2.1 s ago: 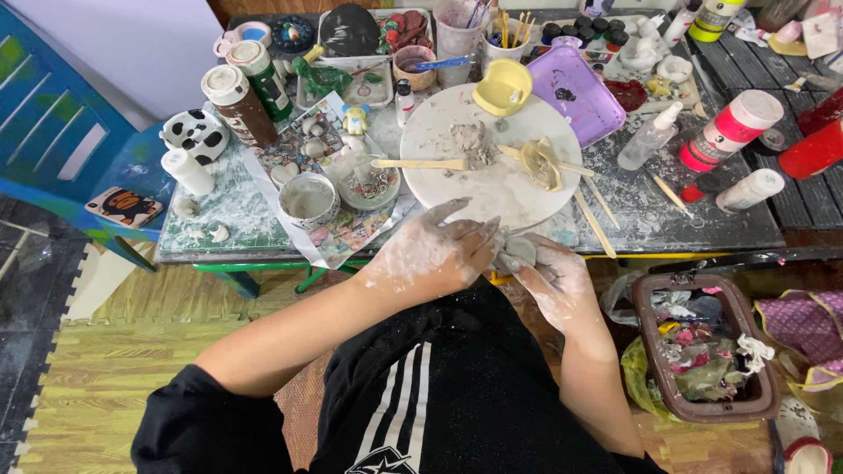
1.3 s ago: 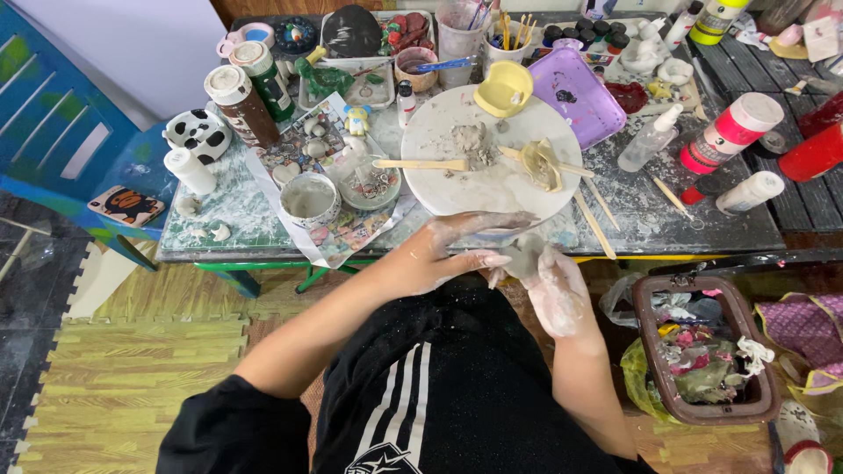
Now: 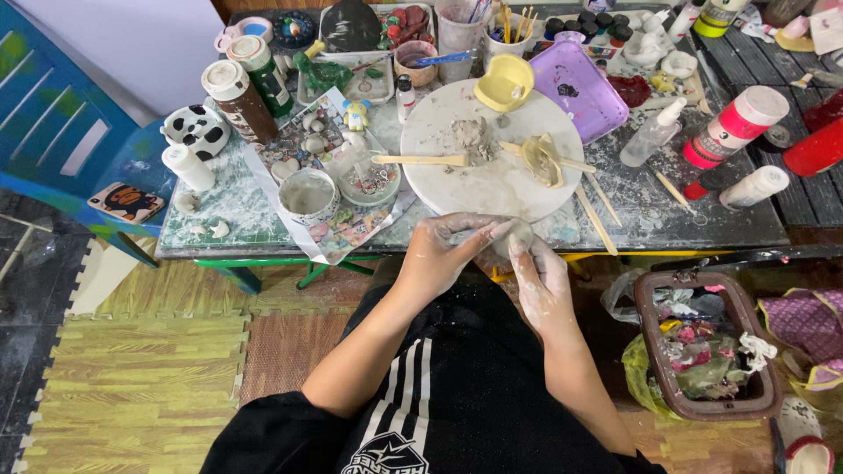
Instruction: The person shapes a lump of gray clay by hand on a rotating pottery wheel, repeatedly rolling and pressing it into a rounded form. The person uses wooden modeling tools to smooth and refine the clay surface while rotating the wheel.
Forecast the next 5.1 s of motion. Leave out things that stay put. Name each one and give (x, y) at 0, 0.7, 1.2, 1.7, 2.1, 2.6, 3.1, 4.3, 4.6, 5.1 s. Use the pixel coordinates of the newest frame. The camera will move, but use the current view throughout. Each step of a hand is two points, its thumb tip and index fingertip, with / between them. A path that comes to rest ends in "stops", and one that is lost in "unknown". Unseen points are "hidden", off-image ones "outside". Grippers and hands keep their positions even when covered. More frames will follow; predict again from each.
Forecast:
gray clay heart: (515, 238) (488, 212) (471, 210) (471, 209) (483, 212) (487, 215) stops
left hand: (490, 235)/(497, 225) (475, 229)/(465, 183) (483, 238)/(445, 179) (484, 233)/(447, 179) (488, 244)/(465, 180) (444, 223)/(443, 185) (475, 236)/(479, 214) (480, 234)/(485, 218) (480, 227)/(485, 223) (479, 225)/(486, 218)
right hand: (518, 246)/(500, 235) (509, 223)/(519, 197) (485, 206)/(483, 184) (481, 202)/(479, 177) (492, 232)/(502, 187) (484, 236)/(507, 193) (480, 244)/(524, 202) (501, 271)/(548, 218) (508, 272)/(556, 217) (513, 287)/(554, 228)

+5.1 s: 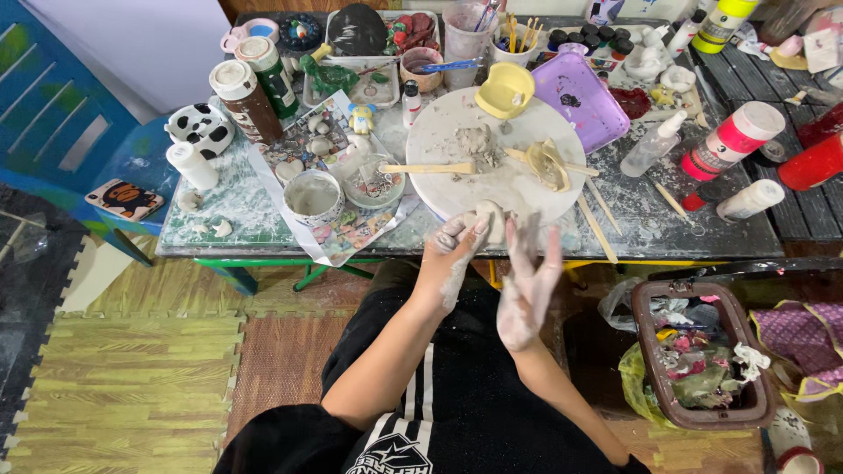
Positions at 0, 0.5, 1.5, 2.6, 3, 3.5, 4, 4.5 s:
gray clay heart: (489, 221) (491, 219) (505, 235) (495, 229) (502, 233) stops
left hand: (484, 227)/(491, 221) (483, 230)/(489, 219) (498, 243)/(503, 239) (494, 247)/(497, 229) (496, 251)/(498, 228) stops
right hand: (517, 289)/(559, 231) (512, 282)/(574, 236) (497, 255)/(552, 209) (502, 257)/(546, 240) (508, 258)/(552, 235) (506, 258)/(552, 238) (502, 256)/(549, 225) (507, 255)/(552, 224)

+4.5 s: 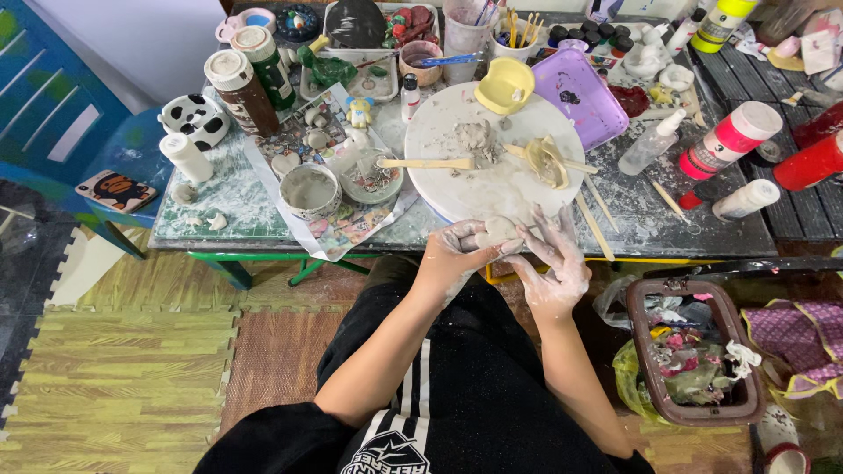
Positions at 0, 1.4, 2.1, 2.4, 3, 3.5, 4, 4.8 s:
gray clay heart: (501, 233) (489, 200) (489, 200) (489, 200) (480, 201) (471, 199) stops
clay-stained yellowish rag: (545, 162) (545, 162) (545, 162) (545, 162) (545, 162) (545, 162) (551, 143) (464, 97)
left hand: (498, 250)/(497, 232) (469, 195)/(470, 170) (409, 186)/(413, 168) (433, 202)/(435, 176) (458, 214)/(456, 179) (468, 225)/(451, 173) (479, 209)/(455, 169) (397, 153)/(407, 132)
right hand: (506, 253)/(552, 222) (546, 175)/(567, 148) (559, 226)/(582, 197) (534, 219)/(551, 193) (484, 223)/(499, 175) (533, 191)/(550, 160) (543, 173)/(562, 138) (478, 105)/(472, 87)

